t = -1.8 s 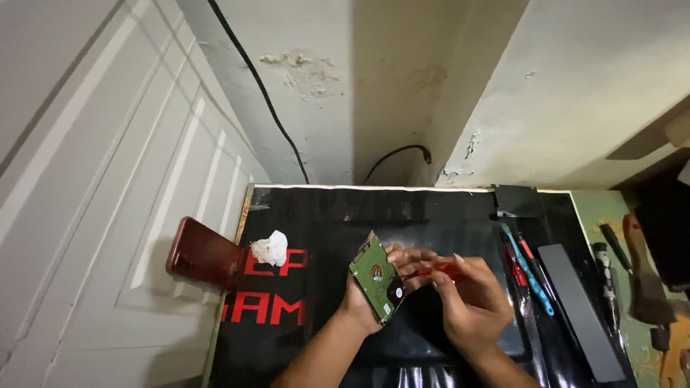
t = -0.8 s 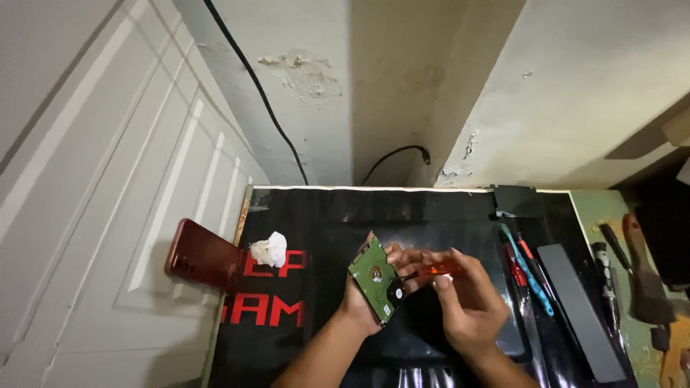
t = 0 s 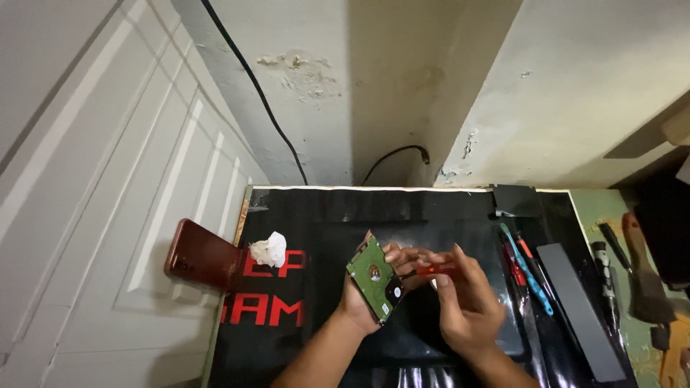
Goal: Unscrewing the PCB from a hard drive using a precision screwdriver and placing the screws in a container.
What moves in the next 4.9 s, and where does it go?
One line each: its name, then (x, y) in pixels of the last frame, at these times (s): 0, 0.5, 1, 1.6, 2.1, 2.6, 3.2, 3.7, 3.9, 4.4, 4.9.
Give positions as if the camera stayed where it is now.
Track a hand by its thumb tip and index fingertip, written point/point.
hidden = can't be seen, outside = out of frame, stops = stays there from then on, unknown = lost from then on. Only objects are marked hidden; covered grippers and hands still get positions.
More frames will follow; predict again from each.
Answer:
hard drive with green circuit board: (375, 279) (375, 279) (375, 280) (375, 280) (375, 280) (375, 279) (374, 277) (370, 275) (371, 276) (368, 276) (361, 279)
red-handled precision screwdriver: (432, 269) (433, 269) (433, 273) (432, 271) (433, 269) (435, 266) (446, 256) (488, 260) (484, 256) (494, 256) (489, 263)
left hand: (370, 233)/(389, 260) (370, 232)/(390, 261) (370, 234)/(391, 262) (371, 233)/(391, 263) (371, 234)/(390, 260) (370, 234)/(387, 259) (366, 232)/(390, 261) (365, 229)/(384, 260) (367, 228)/(386, 263) (363, 227)/(382, 260) (355, 226)/(372, 264)
right hand: (441, 279)/(458, 250) (438, 277)/(460, 249) (433, 279)/(451, 257) (434, 280)/(450, 256) (443, 277)/(448, 254) (442, 270)/(457, 239) (454, 263)/(465, 238) (493, 267)/(512, 268) (487, 258)/(478, 250) (488, 258)/(474, 253) (475, 271)/(479, 270)

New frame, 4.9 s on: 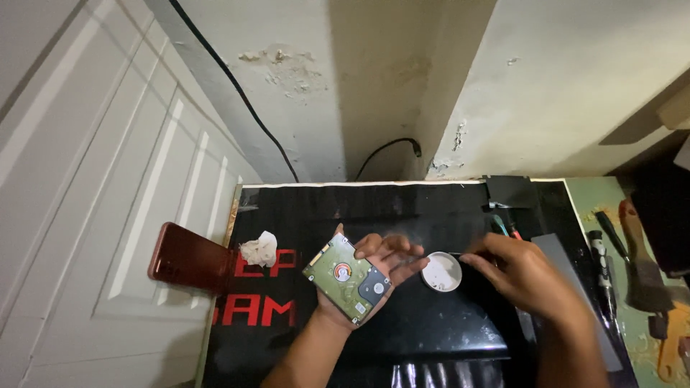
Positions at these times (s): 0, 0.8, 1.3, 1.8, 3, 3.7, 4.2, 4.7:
hard drive with green circuit board: (348, 278) (347, 277) (346, 277) (346, 277) (347, 279) (347, 274) (350, 271) (340, 265)
left hand: (341, 225)/(359, 263) (340, 226)/(357, 261) (340, 225)/(358, 263) (340, 225)/(357, 263) (344, 226)/(361, 262) (340, 222)/(358, 260) (341, 222)/(362, 254) (338, 236)/(351, 244)
right hand: (467, 265)/(471, 264) (450, 273)/(447, 266) (442, 277)/(445, 269) (445, 266)/(451, 264) (445, 271)/(458, 271) (472, 243)/(457, 218) (462, 249)/(464, 246) (455, 246)/(434, 234)

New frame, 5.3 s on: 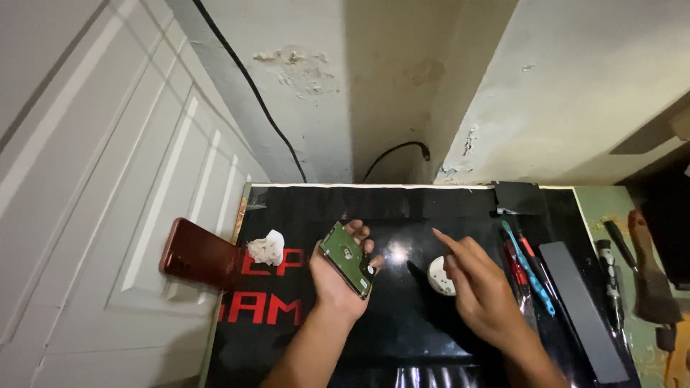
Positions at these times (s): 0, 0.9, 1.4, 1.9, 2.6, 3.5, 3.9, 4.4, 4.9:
hard drive with green circuit board: (347, 260) (351, 221) (348, 238) (346, 241) (356, 248) (370, 262) (368, 263) (367, 267) (369, 268)
red-handled precision screwdriver: hidden (425, 286) (401, 303) (401, 304) (401, 299) (402, 299) (398, 294) (399, 301) (401, 304)
left hand: (333, 234)/(359, 225) (349, 209)/(379, 210) (348, 229)/(366, 240) (343, 229)/(367, 241) (353, 216)/(374, 250) (374, 225)/(382, 260) (368, 225)/(379, 261) (362, 230)/(376, 263) (367, 232)/(378, 268)
right hand: (449, 264)/(435, 230) (416, 296)/(409, 272) (387, 307)/(378, 284) (387, 307)/(378, 284) (390, 306)/(379, 288) (394, 306)/(381, 289) (403, 288)/(384, 295) (396, 308)/(378, 298) (400, 314)/(383, 296)

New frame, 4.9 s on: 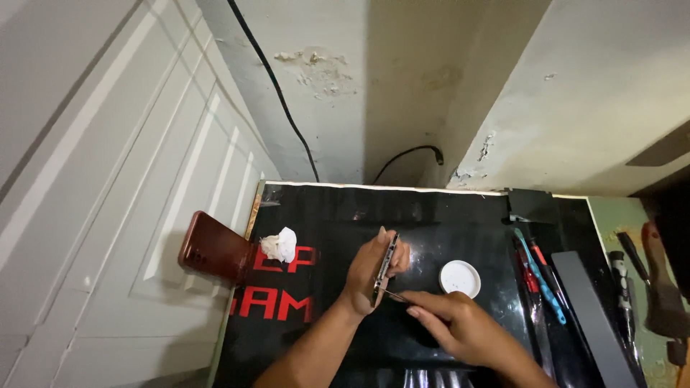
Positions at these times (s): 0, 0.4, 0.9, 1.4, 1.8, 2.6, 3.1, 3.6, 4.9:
left hand: (384, 232)/(394, 269) (383, 229)/(392, 265) (365, 222)/(389, 270) (383, 230)/(392, 274) (382, 230)/(390, 272) (382, 231)/(392, 271) (374, 226)/(385, 266) (380, 229)/(389, 271) (384, 232)/(393, 275)
right hand: (412, 315)/(396, 296) (417, 304)/(397, 293) (411, 300)/(394, 302) (410, 301)/(400, 311) (408, 305)/(395, 309) (410, 308)/(398, 309) (422, 301)/(398, 294) (413, 302)/(393, 311) (415, 305)/(392, 313)

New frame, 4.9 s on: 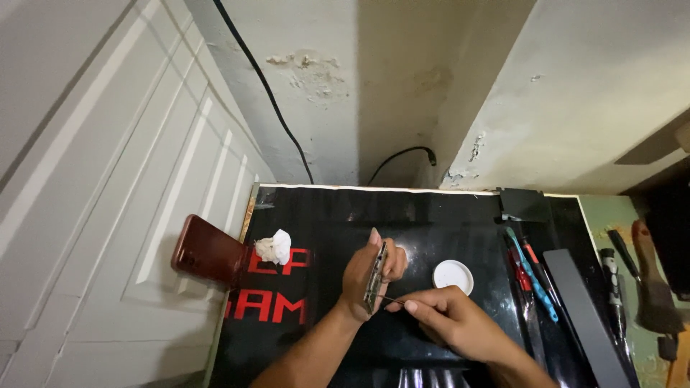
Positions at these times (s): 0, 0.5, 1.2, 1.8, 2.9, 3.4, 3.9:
hard drive with green circuit board: (375, 278) (375, 279) (372, 272) (374, 273) (352, 257) (364, 273) (398, 287)
red-handled precision screwdriver: (406, 305) (407, 305) (418, 301) (413, 303) (432, 303) (437, 287) (433, 272)
left hand: (377, 233)/(385, 275) (376, 234)/(385, 277) (369, 228)/(382, 269) (374, 232)/(384, 271) (362, 220)/(366, 258) (381, 227)/(388, 273) (406, 241)/(399, 253)
right hand: (408, 305)/(386, 313) (407, 306)/(387, 312) (420, 300)/(405, 292) (409, 302)/(395, 314) (439, 301)/(415, 314) (445, 288)/(419, 297) (440, 271)/(414, 280)

